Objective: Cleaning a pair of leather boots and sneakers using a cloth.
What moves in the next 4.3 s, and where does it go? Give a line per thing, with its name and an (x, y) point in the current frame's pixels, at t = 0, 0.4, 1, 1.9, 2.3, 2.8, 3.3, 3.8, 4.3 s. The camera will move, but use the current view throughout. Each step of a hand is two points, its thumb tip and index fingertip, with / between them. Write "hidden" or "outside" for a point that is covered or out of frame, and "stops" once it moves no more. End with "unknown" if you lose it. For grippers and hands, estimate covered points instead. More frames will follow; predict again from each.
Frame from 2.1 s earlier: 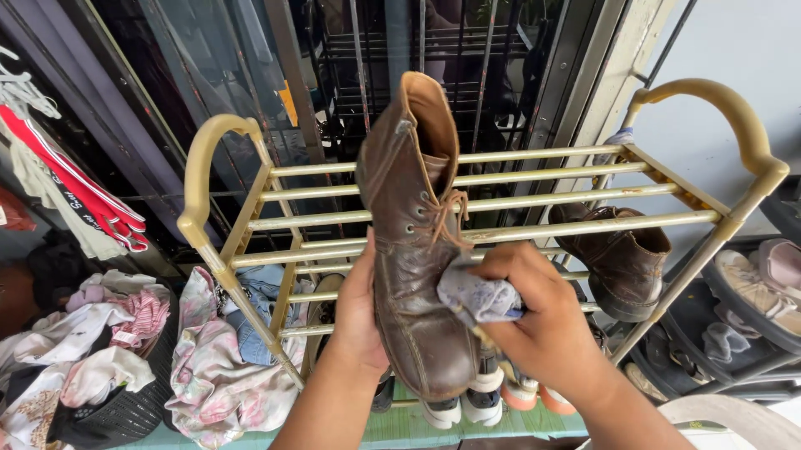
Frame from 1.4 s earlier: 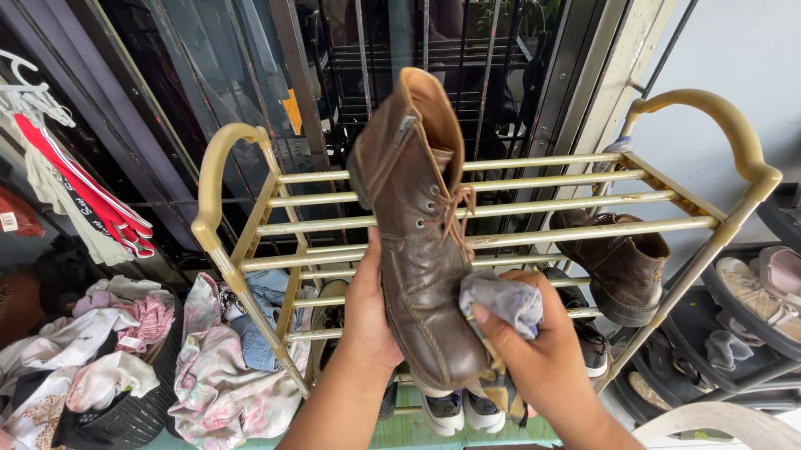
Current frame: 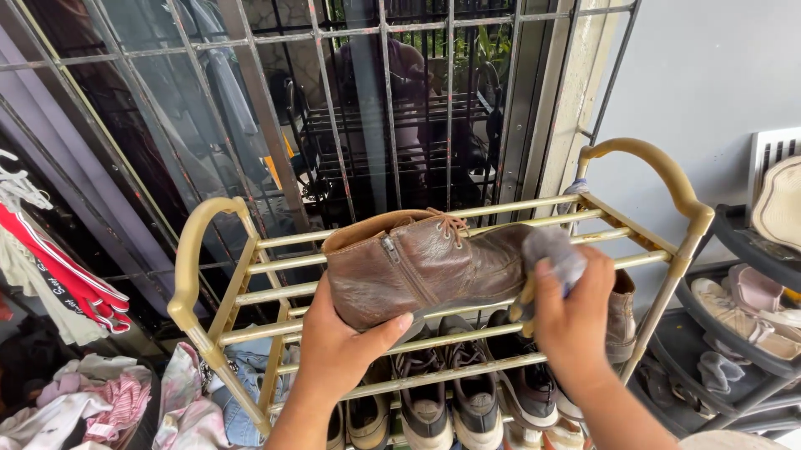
brown leather ankle boot: (425, 269) (439, 265) (430, 262) (408, 260) (429, 266) (442, 261) (439, 252) (409, 259) (413, 256)
grey cleaning cloth: (551, 260) (524, 296) (461, 284) (433, 271) (487, 272) (389, 331) (377, 318) (398, 260) (399, 276)
left hand: (404, 318)/(371, 263) (418, 312)/(384, 265) (411, 313)/(377, 255) (413, 319)/(377, 260) (414, 318)/(378, 259) (419, 339)/(373, 262) (418, 340)/(369, 261) (420, 327)/(374, 259) (419, 329)/(375, 260)
right hand: (552, 267)/(570, 251) (512, 315)/(531, 288) (477, 293)/(484, 264) (435, 312)/(426, 283) (491, 292)/(492, 264) (421, 336)/(391, 309) (401, 348)/(372, 313) (411, 287)/(396, 255) (413, 300)/(398, 263)

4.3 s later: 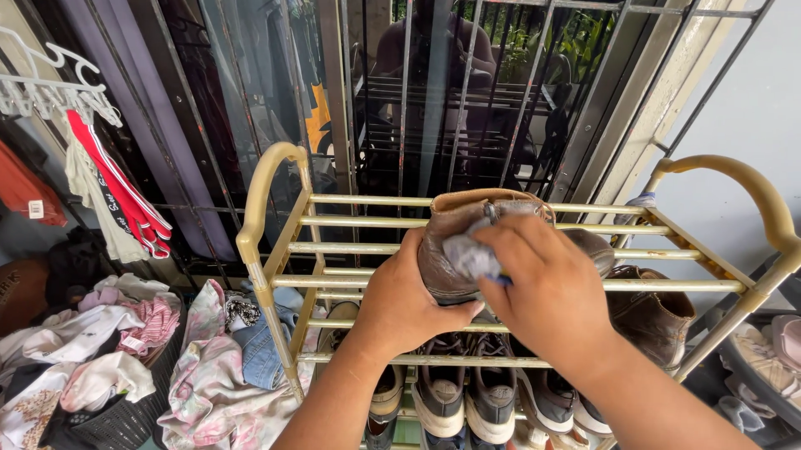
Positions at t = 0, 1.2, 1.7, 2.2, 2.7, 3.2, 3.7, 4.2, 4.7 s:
brown leather ankle boot: (482, 238) (495, 234) (502, 240) (492, 244) (506, 241) (498, 248) (580, 227) (585, 234) (574, 246)
grey cleaning cloth: (473, 252) (471, 273) (438, 314) (518, 271) (477, 295) (527, 269) (654, 258) (674, 222) (690, 193)
left hand: (478, 310)/(440, 234) (493, 318)/(434, 234) (478, 319)/(439, 238) (484, 303)/(440, 236) (488, 318)/(432, 239) (500, 308)/(449, 246) (569, 309)/(578, 258) (565, 237)/(456, 171) (481, 235)/(460, 201)
right hand: (482, 280)/(478, 240) (478, 292)/(476, 250) (448, 326)/(430, 301) (525, 283)/(547, 255) (487, 305)/(504, 270) (528, 280)/(552, 249) (591, 255)/(604, 213) (656, 268)/(611, 230) (686, 240)/(633, 185)

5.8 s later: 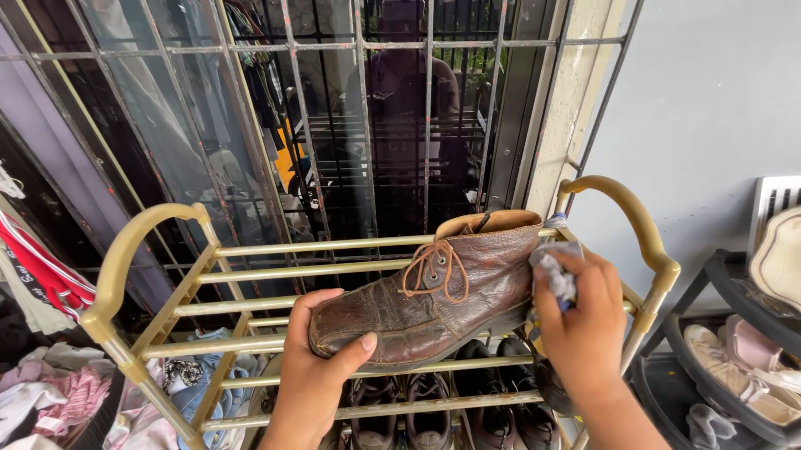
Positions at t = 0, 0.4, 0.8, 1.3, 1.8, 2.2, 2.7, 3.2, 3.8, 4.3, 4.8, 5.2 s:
brown leather ankle boot: (432, 297) (427, 301) (425, 302) (420, 304) (422, 298) (422, 302) (425, 301) (422, 300) (423, 302) (419, 308) (426, 299) (431, 299)
grey cleaning cloth: (554, 271) (536, 268) (499, 256) (474, 271) (537, 264) (518, 300) (555, 304) (553, 279) (537, 266) (485, 260) (501, 301) (474, 342)
right hand: (532, 285)/(550, 267) (509, 299)/(518, 266) (486, 294)/(482, 252) (481, 289)/(481, 247) (534, 254)/(554, 243) (521, 307)/(538, 281) (545, 294)/(557, 283) (545, 265)/(548, 260) (521, 283)/(530, 247) (485, 294)/(482, 244) (502, 323)/(507, 282) (481, 377)/(472, 330)

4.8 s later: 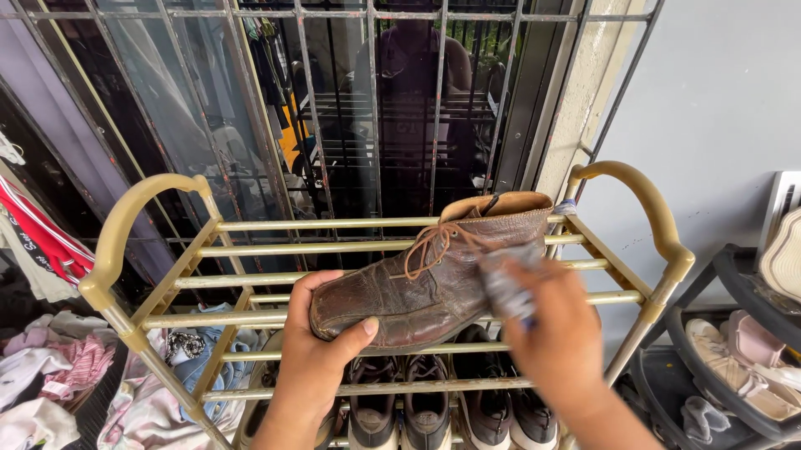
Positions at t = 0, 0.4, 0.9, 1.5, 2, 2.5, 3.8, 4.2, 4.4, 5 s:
brown leather ankle boot: (432, 278) (435, 278) (436, 276) (439, 287) (442, 286) (433, 300) outside (443, 394) (468, 371) (511, 330)
grey cleaning cloth: (508, 283) (478, 322) (434, 338) (430, 338) (412, 338) (397, 371) outside outside (588, 440) (620, 390)
left hand: (374, 323)/(343, 278) (371, 321)/(341, 276) (372, 323)/(341, 279) (411, 376)/(356, 297) (406, 381)/(357, 307) (393, 405)/(342, 333) outside/(346, 437) outside/(410, 385) outside/(439, 359) (549, 392)/(482, 319)
right hand: (507, 304)/(515, 264) (484, 357)/(477, 310) (455, 362)/(443, 315) (438, 376)/(423, 327) (415, 380)/(398, 333) (395, 410)/(379, 359) outside outside/(491, 441) (559, 429)/(570, 413) (584, 389)/(614, 351)

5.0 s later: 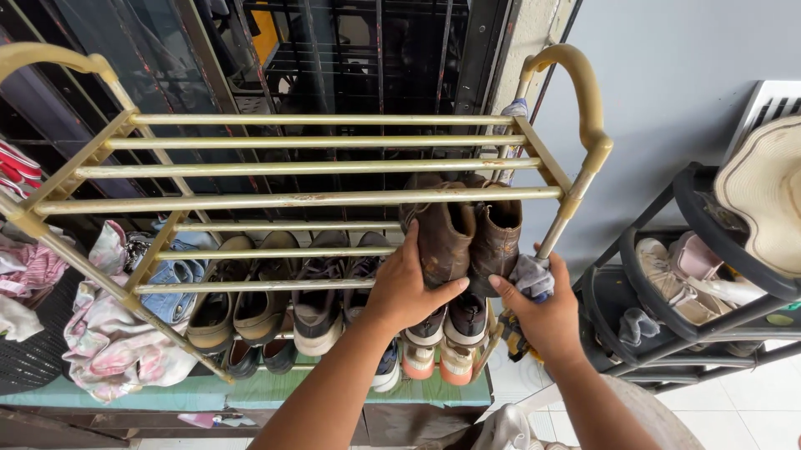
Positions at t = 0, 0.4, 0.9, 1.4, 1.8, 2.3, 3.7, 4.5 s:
brown leather ankle boot: (442, 234) (438, 236) (434, 238) (445, 253) stops
grey cleaning cloth: (529, 285) (527, 284) (539, 297) (608, 410) outside outside outside outside
left hand: (464, 286)/(409, 220) (465, 290)/(406, 225) (453, 292)/(405, 229) (390, 322)/(400, 284) (354, 345)/(424, 343) (452, 437)/(514, 446) outside outside
right hand: (494, 283)/(532, 251) (492, 282)/(527, 261) (517, 303)/(548, 268) (602, 408)/(633, 377) outside outside outside outside

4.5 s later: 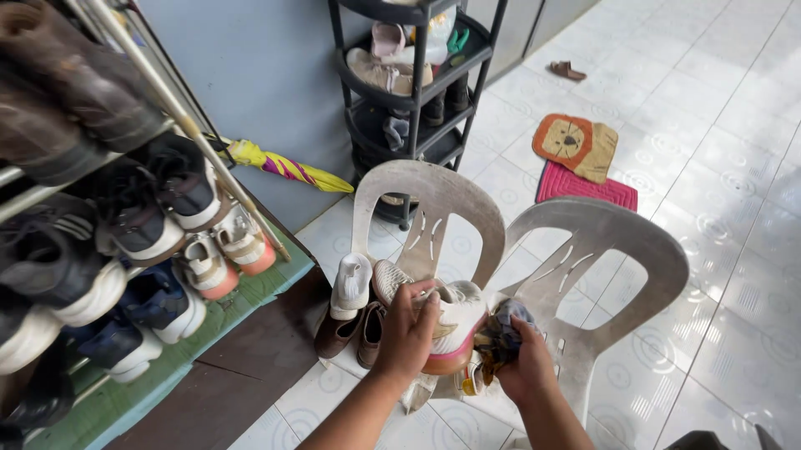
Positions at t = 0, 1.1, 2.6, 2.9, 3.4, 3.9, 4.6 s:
grey cleaning cloth: (506, 328) outside outside outside outside outside outside
white sneaker with pink sole: (432, 315) outside outside outside outside outside outside
left hand: (428, 299)/(433, 285) outside outside outside outside outside outside
right hand: (516, 315)/(502, 310) outside outside outside outside outside outside

